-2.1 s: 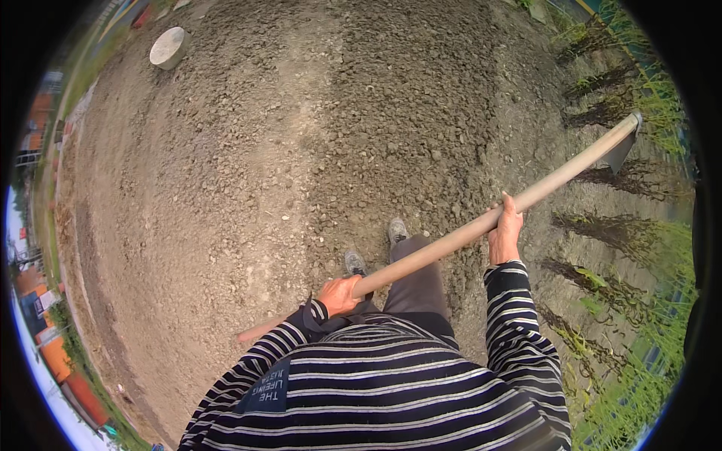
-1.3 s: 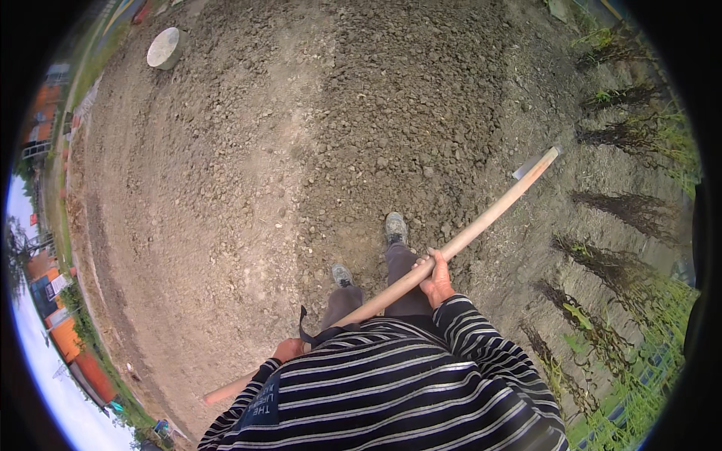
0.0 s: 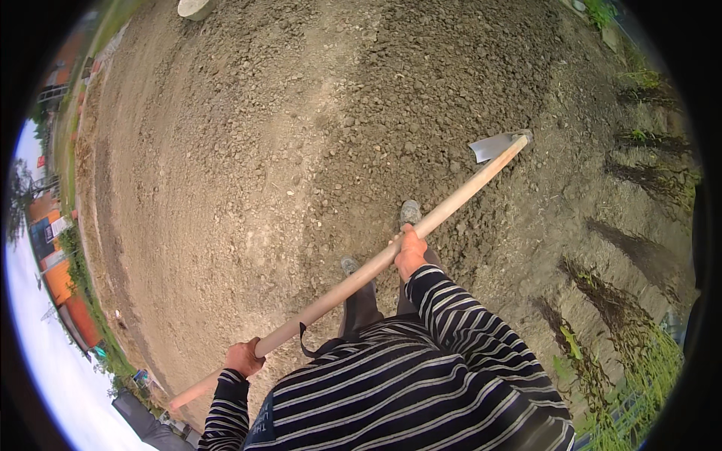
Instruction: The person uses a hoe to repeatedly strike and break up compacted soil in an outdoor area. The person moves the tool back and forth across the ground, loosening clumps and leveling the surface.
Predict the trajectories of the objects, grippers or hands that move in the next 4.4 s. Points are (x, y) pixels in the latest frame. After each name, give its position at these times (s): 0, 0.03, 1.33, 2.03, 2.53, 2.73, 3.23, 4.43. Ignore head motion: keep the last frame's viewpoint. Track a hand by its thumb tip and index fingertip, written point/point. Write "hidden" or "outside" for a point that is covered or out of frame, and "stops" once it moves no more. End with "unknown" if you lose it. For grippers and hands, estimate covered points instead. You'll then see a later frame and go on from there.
hoe with long wooden handle: (385, 258) (386, 258) (455, 248) (427, 271) (358, 292) (376, 281) (335, 303) (312, 302)
left hand: (262, 358)/(259, 348) (263, 356)/(261, 346) (327, 340)/(326, 335) (306, 349)/(303, 340) (275, 378)/(270, 374) (282, 354)/(278, 345) (246, 393)/(244, 388) (289, 372)/(287, 369)
right hand: (403, 225)/(406, 229) (407, 224)/(409, 228) (481, 209)/(482, 213) (455, 233)/(457, 237) (376, 259)/(378, 262) (400, 243)/(403, 245) (363, 262)/(366, 266) (336, 230)/(338, 233)

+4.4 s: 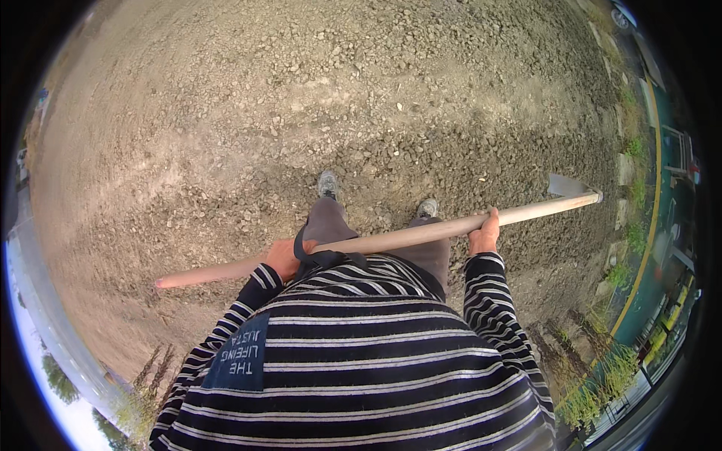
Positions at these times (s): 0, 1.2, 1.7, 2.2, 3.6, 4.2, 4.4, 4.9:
hoe with long wooden handle: (440, 230) (383, 224) (412, 231) (349, 221) (380, 241) (422, 281) (382, 258) (420, 301)
left hand: (310, 259)/(307, 253) (225, 275)/(228, 264) (263, 234)/(260, 227) (189, 220)/(193, 211) (222, 246)/(219, 238) (304, 238)/(305, 230) (242, 225)/(251, 215) (326, 240)/(327, 231)
right hand: (492, 209)/(488, 210) (406, 204)/(405, 209) (461, 219)/(457, 222) (388, 211)/(385, 214) (401, 228)/(397, 231) (463, 285)/(458, 286) (404, 253)/(400, 255) (448, 312)/(444, 311)

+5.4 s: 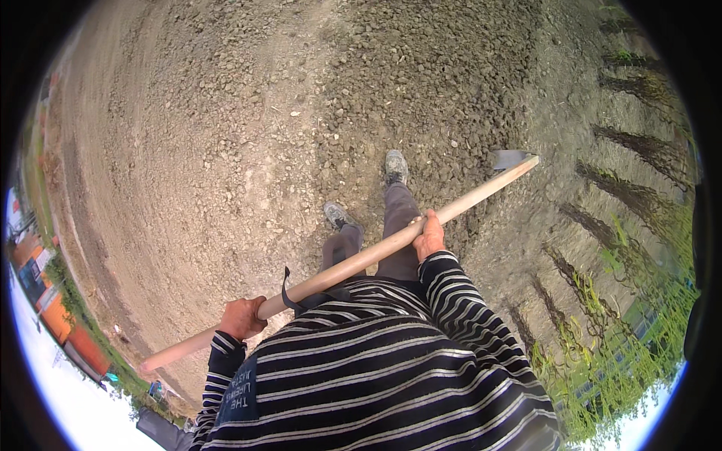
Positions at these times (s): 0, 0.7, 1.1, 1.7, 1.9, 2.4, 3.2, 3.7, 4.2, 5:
hoe with long wooden handle: (400, 239) (388, 247) (438, 248) (406, 247) (440, 242) (397, 226) (429, 204) (463, 162) (454, 184) (476, 140)
left hand: (262, 318)/(263, 308) (267, 334)/(261, 326) (289, 300)/(286, 292) (264, 315)/(261, 307) (283, 304)/(281, 296) (232, 328)/(229, 321) (283, 308)/(276, 296) (355, 241)/(351, 231) (339, 273)/(334, 258) (350, 252)/(344, 237)
right hand: (426, 209)/(426, 214) (403, 221)/(405, 224) (478, 221)/(473, 222) (434, 220)/(430, 225) (482, 208)/(481, 213) (416, 195)/(418, 201) (449, 175)/(446, 180) (481, 134)/(481, 139) (476, 152)/(477, 157) (503, 108)/(499, 113)

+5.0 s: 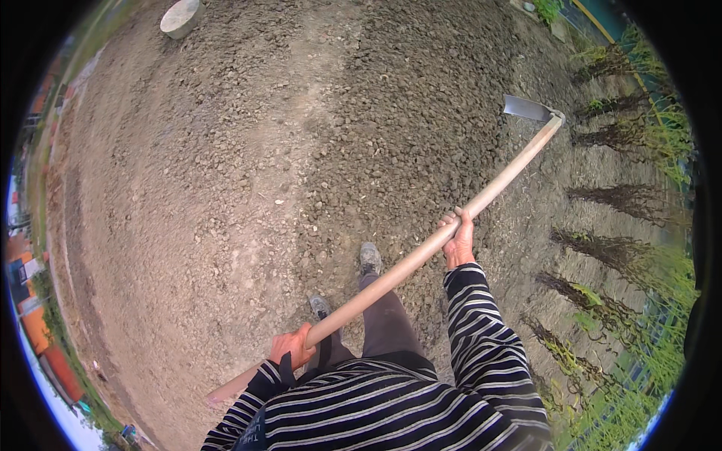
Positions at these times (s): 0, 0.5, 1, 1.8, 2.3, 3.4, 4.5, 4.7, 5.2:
hoe with long wooden handle: (430, 246) (370, 319) (333, 319) (397, 345) (364, 356) (369, 364) (382, 340) (344, 350) (337, 341)
left hand: (315, 346)/(310, 333) (231, 414)/(223, 405) (184, 390)/(180, 382) (293, 391)/(287, 383) (263, 415)/(258, 406) (252, 406)/(253, 399) (280, 420)/(275, 415) (259, 450)/(255, 444) (280, 429)/(275, 422)
right hand: (461, 207)/(457, 212) (382, 292)/(383, 296) (345, 294)/(346, 299) (427, 317)/(437, 317) (382, 324)/(381, 329) (395, 335)/(405, 334) (421, 279)/(424, 283) (367, 300)/(370, 302) (365, 280)/(369, 282)

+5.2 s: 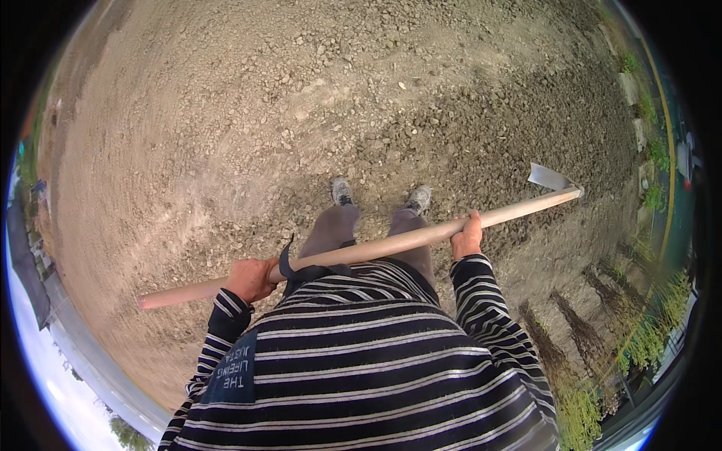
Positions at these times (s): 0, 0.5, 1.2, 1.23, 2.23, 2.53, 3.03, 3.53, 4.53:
hoe with long wooden handle: (429, 235) (352, 222) (336, 241) (341, 241) (355, 207) (337, 219) (350, 199) (330, 207) (311, 222)
left hand: (271, 282)/(272, 270) (212, 292)/(208, 284) (224, 342)/(219, 332) (226, 340)/(221, 331) (230, 279)/(228, 276) (225, 290)/(224, 287) (244, 267)/(240, 263) (224, 285)/(222, 282) (219, 314)/(216, 306)
right hand: (468, 208)/(465, 212) (392, 195)/(392, 200) (351, 217)/(354, 221) (355, 217)/(356, 221) (328, 206)/(330, 210) (332, 203)/(333, 208) (324, 220)/(326, 227) (364, 212)/(367, 219) (316, 198)/(320, 204)

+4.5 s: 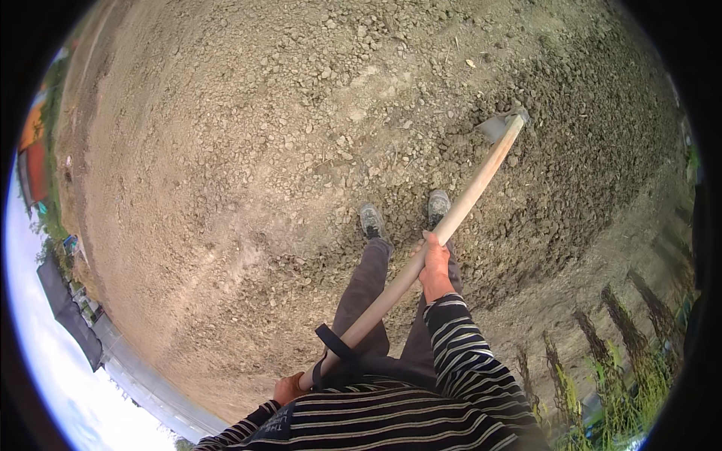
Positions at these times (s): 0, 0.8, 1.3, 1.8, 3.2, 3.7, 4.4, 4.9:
hoe with long wooden handle: (420, 260) (395, 268) (497, 266) (465, 279) (483, 289) (546, 282) (522, 302) (454, 303)
left hand: (314, 389)/(307, 378) (295, 392)/(293, 386) (348, 327)/(344, 316) (316, 375)/(309, 358) (330, 389)/(324, 374) (398, 346)/(398, 327) (354, 360)/(358, 340) (288, 404)/(287, 389)
right hand: (425, 230)/(429, 236) (385, 258)/(406, 256) (542, 232)/(541, 232) (482, 255)/(481, 258) (497, 260)/(494, 263) (585, 249)/(581, 246) (559, 273)/(556, 273) (465, 277)/(461, 279)

